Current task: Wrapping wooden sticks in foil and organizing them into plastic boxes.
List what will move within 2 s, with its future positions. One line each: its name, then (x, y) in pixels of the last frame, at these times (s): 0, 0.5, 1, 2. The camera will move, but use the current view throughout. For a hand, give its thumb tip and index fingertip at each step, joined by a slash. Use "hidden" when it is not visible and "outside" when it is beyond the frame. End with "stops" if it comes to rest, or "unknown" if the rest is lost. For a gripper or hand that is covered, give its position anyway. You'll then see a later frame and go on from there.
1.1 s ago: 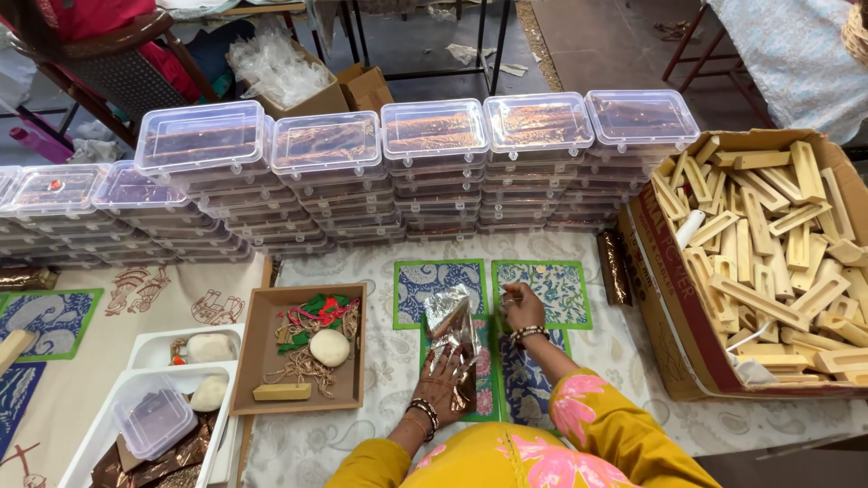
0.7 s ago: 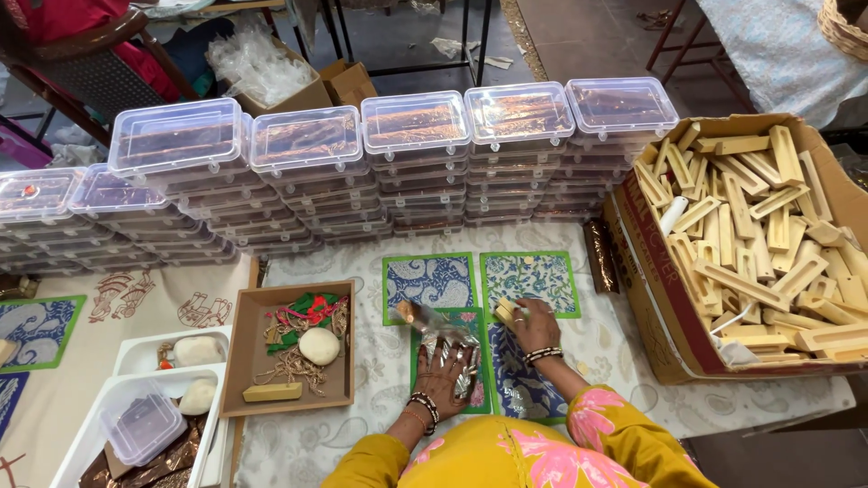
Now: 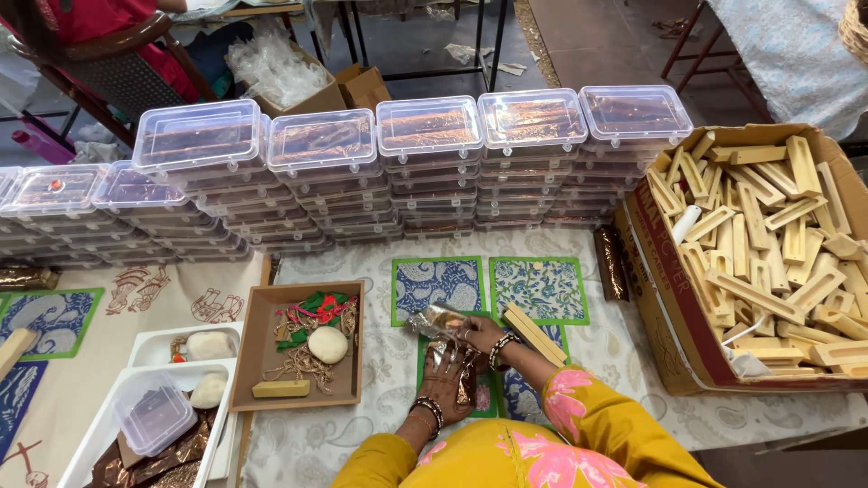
copper and silver foil sheet: (449, 342) (461, 334) (467, 322) (450, 344)
bunch of wooden sticks: (534, 335) hidden hidden (465, 319)
left hand: (475, 404)/(469, 358) (471, 403)/(474, 353) (473, 401)/(473, 369) (480, 402)/(481, 372)
right hand: (462, 334)/(463, 333) (494, 306)/(493, 306) (519, 298)/(520, 295) (479, 348)/(479, 330)

